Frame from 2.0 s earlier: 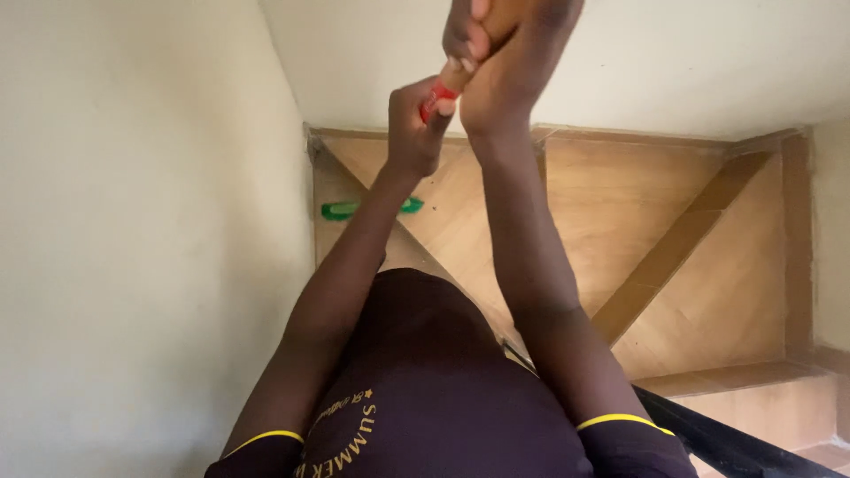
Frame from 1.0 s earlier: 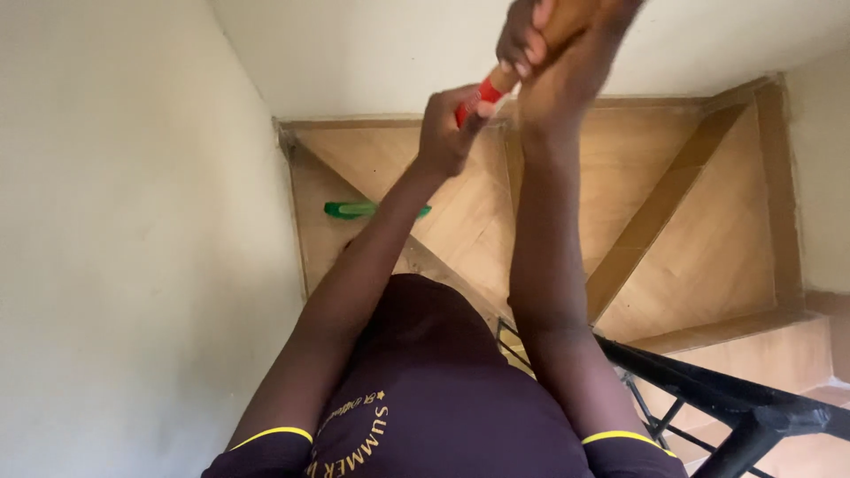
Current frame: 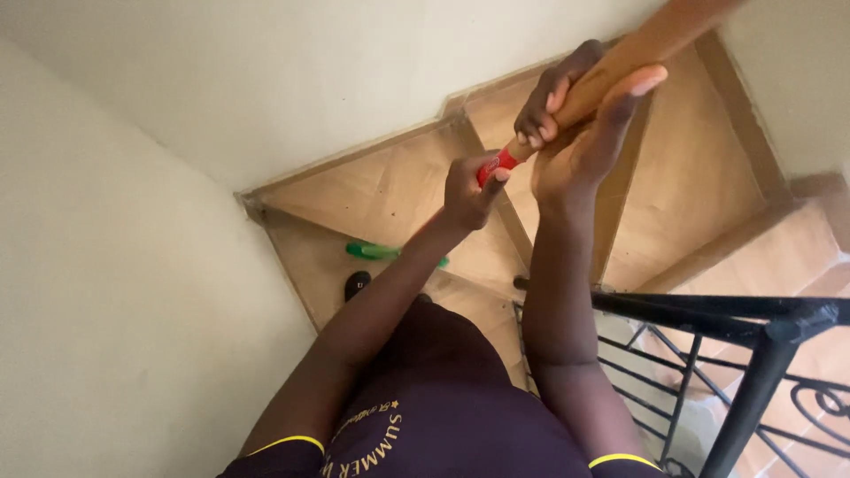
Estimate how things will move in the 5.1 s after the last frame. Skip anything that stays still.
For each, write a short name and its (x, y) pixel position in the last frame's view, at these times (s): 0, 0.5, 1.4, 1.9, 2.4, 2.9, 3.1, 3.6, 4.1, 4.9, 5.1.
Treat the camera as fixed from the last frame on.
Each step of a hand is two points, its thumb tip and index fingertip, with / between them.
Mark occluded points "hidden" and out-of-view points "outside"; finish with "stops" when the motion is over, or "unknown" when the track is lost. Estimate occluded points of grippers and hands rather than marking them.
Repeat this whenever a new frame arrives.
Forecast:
broom with green head and red and wooden handle: (497, 165) (524, 102) (528, 135) (523, 128) (541, 156) (559, 168) (520, 154) (510, 145) (486, 81) (486, 25) (483, 18)
left hand: (508, 176)/(500, 177) (537, 105)/(536, 82) (534, 139)/(527, 125) (540, 139)/(531, 126) (540, 163)/(544, 158) (557, 175)/(548, 184) (524, 162)/(528, 154) (512, 156)/(506, 141) (477, 102)/(474, 103) (496, 33)/(483, 19) (476, 30)/(469, 20)
right hand: (655, 105)/(566, 107) (586, 57)/(576, 58) (641, 78)/(635, 88) unknown

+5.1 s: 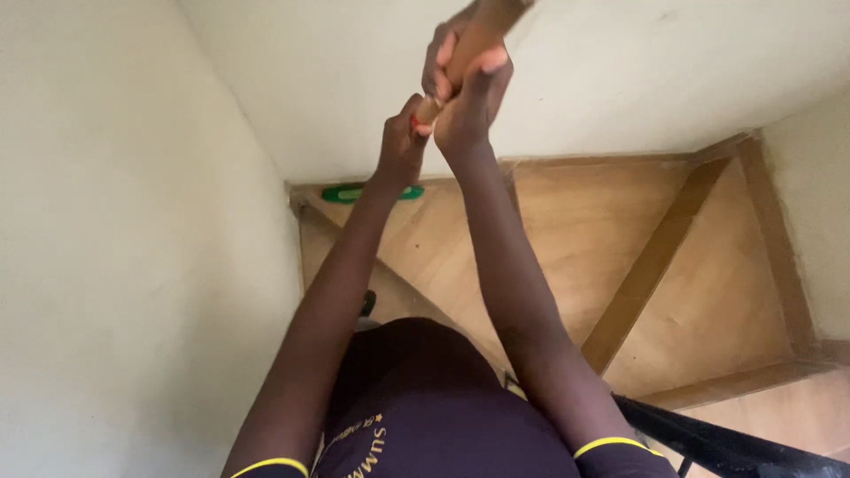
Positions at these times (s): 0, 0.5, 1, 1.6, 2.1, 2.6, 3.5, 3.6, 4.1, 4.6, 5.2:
broom with green head and red and wooden handle: (421, 119) (426, 206) (366, 189) (423, 182) (455, 177) (545, 209) (581, 298) (599, 314) (613, 330) (622, 359) (615, 348)
left hand: (420, 127)/(430, 111) (443, 214)/(441, 197) (358, 201)/(369, 194) (432, 193)/(445, 179) (465, 188)/(471, 183) (547, 222)/(550, 220) (592, 309)/(585, 307) (610, 329)/(602, 322) (597, 332)/(586, 334) (624, 371)/(621, 364) (619, 364)/(612, 349)
right hand: (501, 72)/(445, 61) (570, 171)/(496, 148) (404, 186)/(351, 159) (606, 151)/(505, 125) (628, 175)/(546, 140) (724, 215)/(655, 183) (762, 326)/(681, 289) (803, 367)/(716, 315) (706, 382)/(653, 331) (807, 434)/(717, 374) (796, 444)/(695, 373)

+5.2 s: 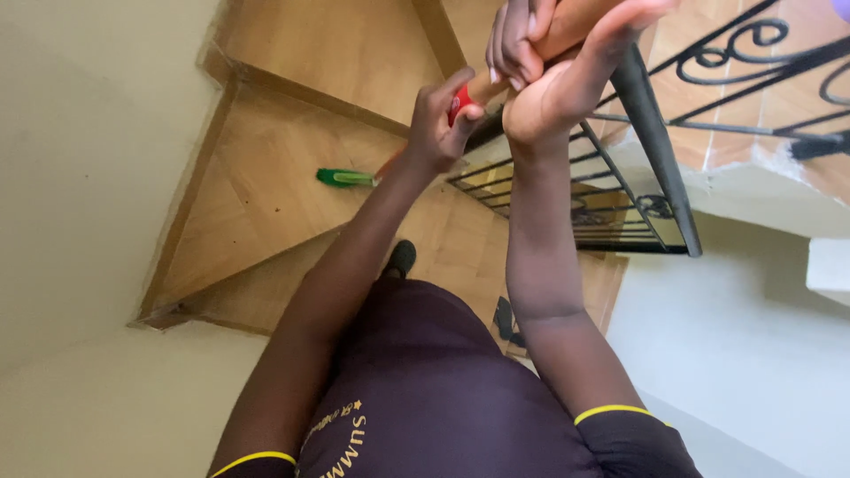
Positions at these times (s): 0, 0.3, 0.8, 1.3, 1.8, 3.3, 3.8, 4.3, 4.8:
broom with green head and red and wooden handle: (461, 101) (459, 118) (468, 163) (485, 148) (426, 70) (287, 197) (281, 189) (242, 160) (220, 148)
left hand: (482, 107)/(478, 88) (477, 127)/(477, 111) (483, 174)/(477, 160) (501, 150)/(484, 143) (437, 52)/(418, 53) (266, 131)/(248, 158) (287, 165)/(264, 143) (244, 140)/(235, 129) (214, 135)/(206, 141)
right hand: (654, 33)/(535, 48) (662, 57)/(536, 51) (636, 144)/(547, 107) (710, 70)/(579, 72) outside (188, 230)/(163, 231) (124, 217)/(102, 218) (68, 115)/(117, 154) (70, 80)/(126, 93)

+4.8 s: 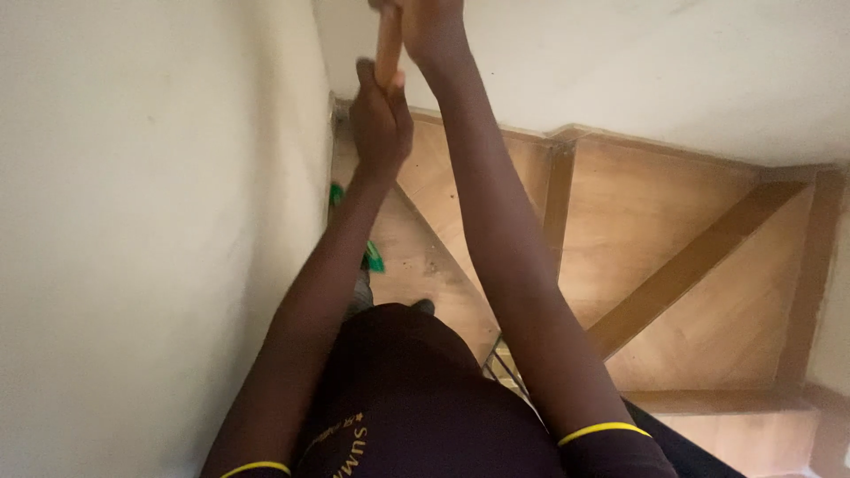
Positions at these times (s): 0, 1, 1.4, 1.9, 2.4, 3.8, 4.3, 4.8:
broom with green head and red and wooden handle: (385, 77) (334, 163) (370, 160) (364, 150) (385, 139) (430, 231) (402, 252) (408, 267)
left hand: (397, 71)/(384, 66) (361, 105)/(334, 91) (401, 146)/(382, 131) (385, 126)/(366, 102) (402, 138)/(389, 127) (427, 247)/(424, 246) (394, 265)/(393, 257) (404, 281)/(387, 276)
right hand: outside/(405, 6) (274, 83)/(256, 55) (346, 62)/(335, 83) (386, 103)/(342, 83) (434, 56)/(388, 88) (552, 258)/(488, 237) (446, 269)/(436, 296) (485, 329)/(435, 276)

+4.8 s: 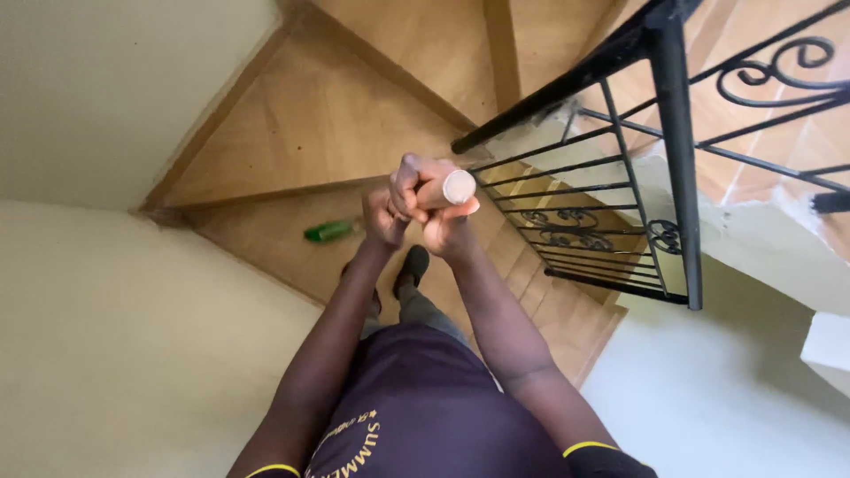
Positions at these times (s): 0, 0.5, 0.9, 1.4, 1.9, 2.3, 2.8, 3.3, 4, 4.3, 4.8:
broom with green head and red and wooden handle: (398, 206) (431, 214) (422, 199) (446, 213) (457, 203) (462, 221) (463, 206) (449, 225) (441, 205) (414, 191) (452, 215)
left hand: (416, 206)/(406, 211) (438, 227)/(430, 198) (431, 190)/(432, 169) (447, 221)/(446, 198) (458, 210)/(463, 186) (463, 232)/(461, 212) (465, 212)/(469, 192) (452, 232)/(452, 213) (443, 211)/(451, 185) (414, 192)/(410, 190) (448, 221)/(450, 204)
right hand: (479, 214)/(412, 204) (565, 277)/(494, 237) (503, 198)/(452, 182) (553, 235)/(490, 214) (550, 185)/(483, 180) (559, 229)/(518, 230) (538, 202)/(495, 215) (536, 222)/(487, 225) (524, 155)/(476, 168) (479, 159)/(449, 169) (531, 187)/(492, 199)

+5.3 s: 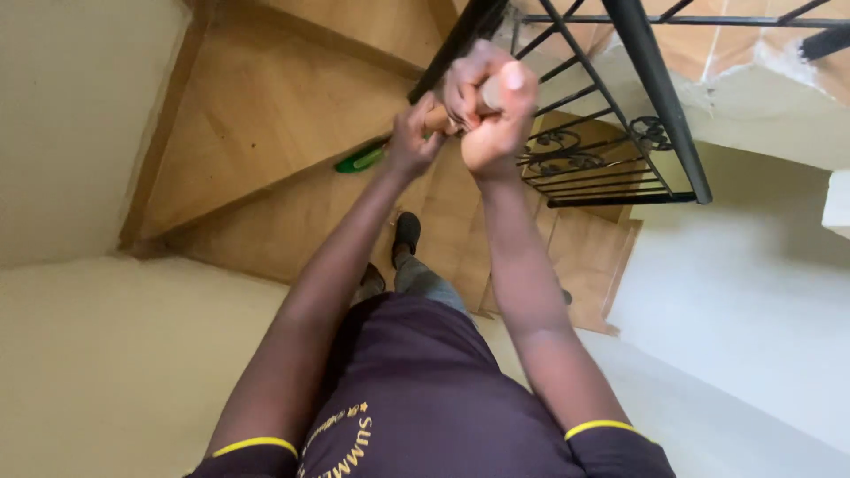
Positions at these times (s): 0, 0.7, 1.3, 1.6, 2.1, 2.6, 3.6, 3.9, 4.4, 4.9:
broom with green head and red and wooden handle: (432, 121) (410, 173) (424, 113) (431, 55) (474, 37) (491, 18) (473, 49) (361, 50) (374, 35) (394, 21)
left hand: (451, 129)/(447, 108) (437, 169)/(423, 168) (442, 130)/(443, 115) (450, 68)/(448, 47) (481, 54)/(473, 38) (497, 33)/(479, 10) (490, 48)/(473, 44) (380, 42)/(360, 54) (390, 30)/(382, 38) (421, 12)/(394, 35)
right hand: (517, 75)/(470, 78) (490, 149)/(442, 156) (513, 77)/(460, 72) outside outside outside outside outside/(383, 4) outside outside

